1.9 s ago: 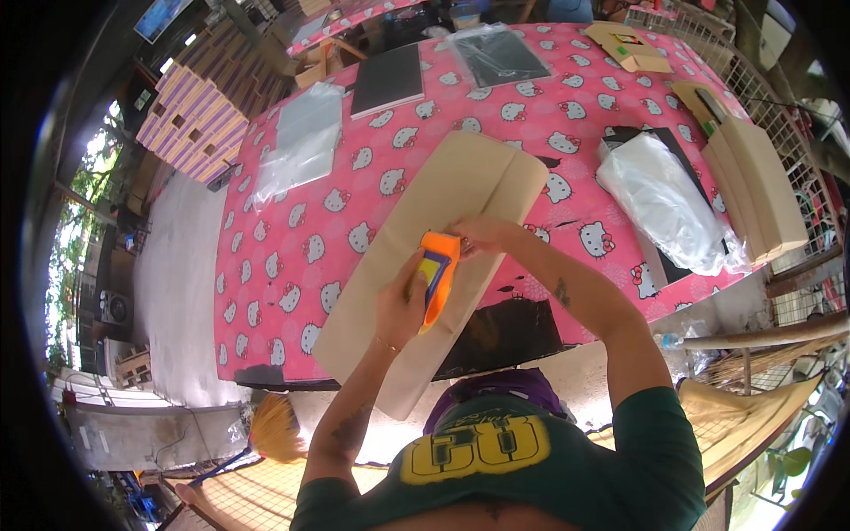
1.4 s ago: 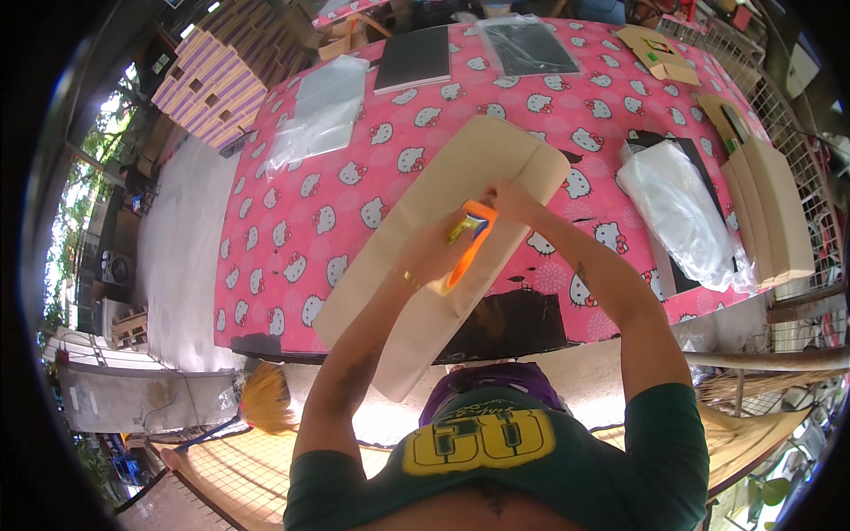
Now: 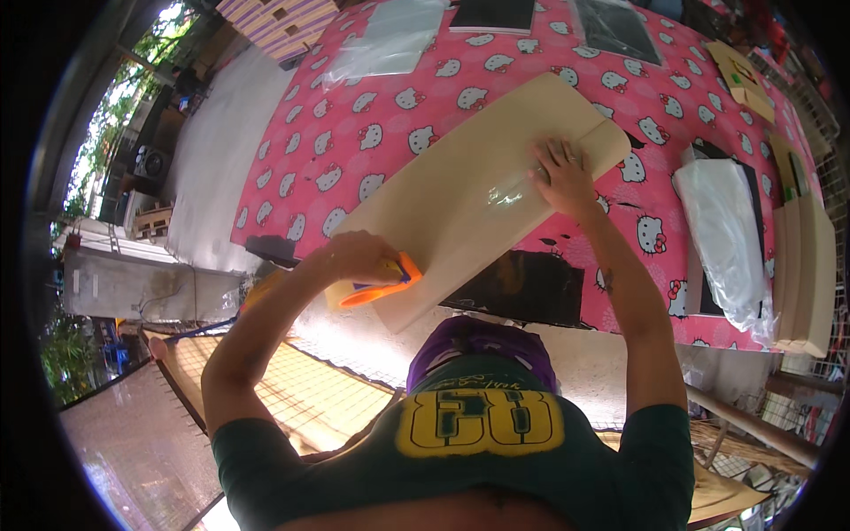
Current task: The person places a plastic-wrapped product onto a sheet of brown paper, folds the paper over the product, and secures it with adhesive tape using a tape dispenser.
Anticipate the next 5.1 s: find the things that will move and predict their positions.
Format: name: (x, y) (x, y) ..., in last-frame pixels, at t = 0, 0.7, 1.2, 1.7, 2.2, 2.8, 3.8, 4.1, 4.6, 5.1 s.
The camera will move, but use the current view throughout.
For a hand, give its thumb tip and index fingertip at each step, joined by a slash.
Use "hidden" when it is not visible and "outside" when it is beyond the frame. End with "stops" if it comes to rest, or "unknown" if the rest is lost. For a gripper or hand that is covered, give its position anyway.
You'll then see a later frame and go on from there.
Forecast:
orange and blue tape dispenser: (376, 281) (369, 272) (286, 302) (399, 179) (401, 242) (562, 110) (418, 252) (498, 174) (556, 122) (394, 255)
left hand: (392, 284)/(395, 264) (412, 275)/(395, 265) (302, 297)/(297, 288) (397, 191)/(398, 158) (390, 256)/(392, 224) (564, 123)/(569, 97) (397, 266)/(404, 237) (484, 190)/(493, 160) (565, 134)/(567, 106) (380, 272)/(380, 242)
right hand: (534, 172)/(538, 143) (531, 171)/(537, 142) (523, 174)/(538, 142) (388, 307)/(387, 265) (522, 254)/(551, 243) (501, 252)/(538, 237) stops

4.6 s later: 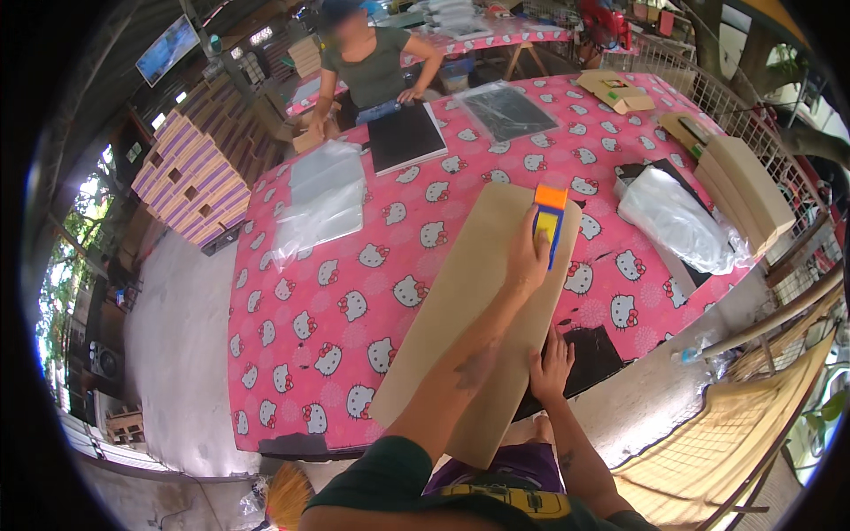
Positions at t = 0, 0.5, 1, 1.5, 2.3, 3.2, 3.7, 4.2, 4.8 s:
orange and blue tape dispenser: (546, 224) (462, 400) (542, 251) (526, 278) (522, 276) (400, 385) (321, 378) stops
brown paper-wrapped package: (483, 316) (483, 316) (483, 316) (483, 316) (483, 316) (483, 316) (493, 316) (487, 319) (510, 338)
left hand: (544, 230)/(534, 205) (453, 423)/(440, 397) (530, 261)/(524, 234) (519, 289)/(509, 260) (507, 291)/(498, 262) (390, 403)/(379, 379) (350, 344)/(332, 337) (423, 342)/(415, 346) (463, 402)/(456, 396)
right hand: (531, 352)/(553, 325) (534, 348)/(554, 324) (532, 351)/(555, 325) (533, 348)/(555, 324) (535, 351)/(557, 329) (533, 346)/(553, 327) (528, 354)/(551, 336) (530, 345)/(549, 323) (576, 355)/(578, 334)

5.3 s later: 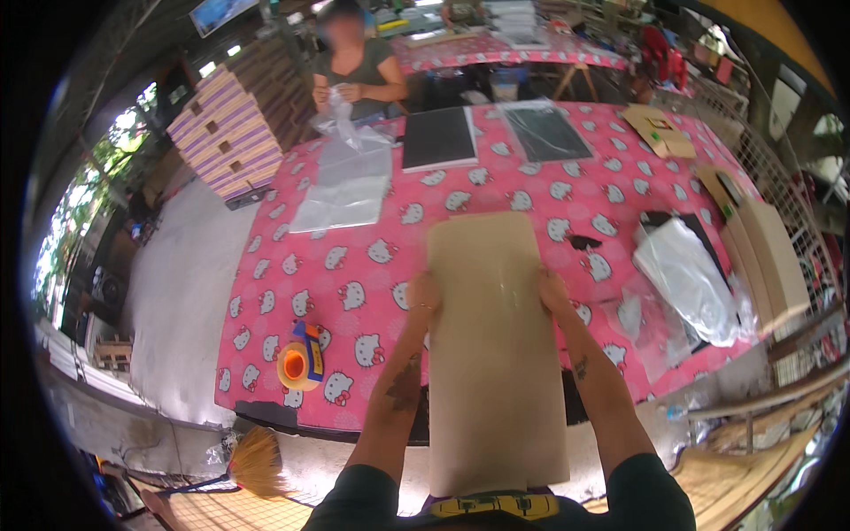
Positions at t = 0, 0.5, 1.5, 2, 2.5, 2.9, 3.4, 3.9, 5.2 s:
brown paper-wrapped package: (493, 345) (481, 350) (478, 322) (479, 324) (478, 326) (480, 325) (484, 326) stops
left hand: (430, 278)/(427, 280) (421, 359)/(418, 364) (436, 381)/(409, 358) (438, 405)/(411, 379) (446, 381)/(420, 349) (467, 355)/(442, 324) (428, 378)/(425, 362) (447, 440)/(455, 416) (559, 425)/(540, 407)
right hand: (538, 269)/(540, 266) (538, 335)/(537, 330) (532, 364)/(535, 345) (533, 391)/(545, 363) (494, 475)/(503, 454) (402, 443)/(420, 416) unknown

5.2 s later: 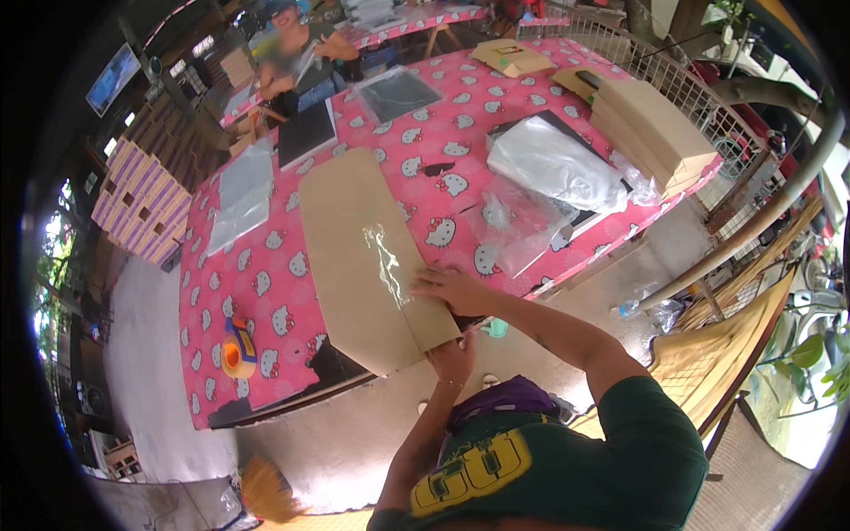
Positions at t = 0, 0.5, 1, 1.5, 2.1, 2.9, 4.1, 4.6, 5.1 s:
brown paper-wrapped package: (369, 262) (367, 260) (364, 261) (361, 264) (363, 264) (366, 266) (352, 269) (359, 259) (351, 250)
left hand: (472, 337)/(447, 325) (475, 353)/(462, 337) (432, 328)/(421, 320) (414, 336)/(410, 323) (421, 337)/(415, 325) (420, 379)/(420, 371) (362, 315)/(357, 289) (370, 332)/(370, 304) (374, 368)/(374, 343)
right hand: (445, 306)/(414, 290) (430, 309)/(412, 286) (431, 310)/(430, 262) (420, 373)/(431, 316) (430, 355)/(429, 344) (418, 371)/(422, 392) (375, 298)/(366, 274) (409, 343)/(391, 328) (410, 344)/(393, 329)

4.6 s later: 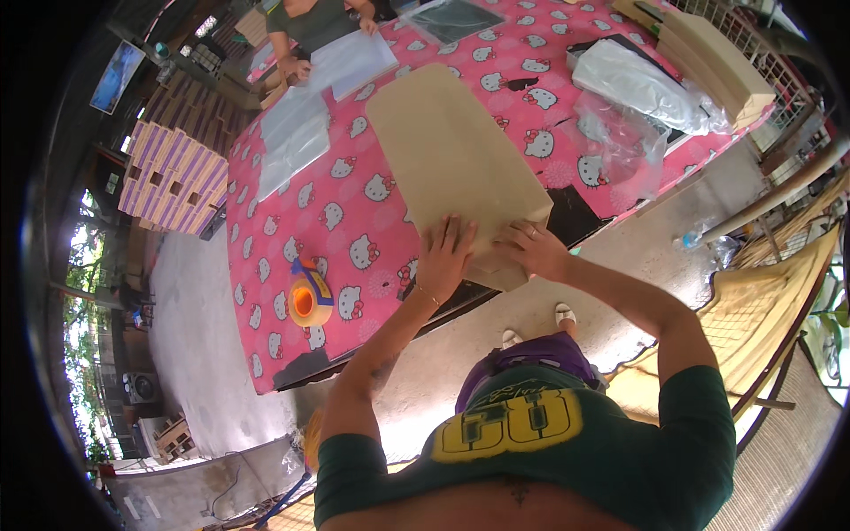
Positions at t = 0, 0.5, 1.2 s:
left hand: (471, 253)/(474, 221) (478, 293)/(479, 264) (505, 275)/(501, 252)
right hand: (515, 262)/(496, 245) (513, 264)/(495, 248) (535, 248)/(512, 238)

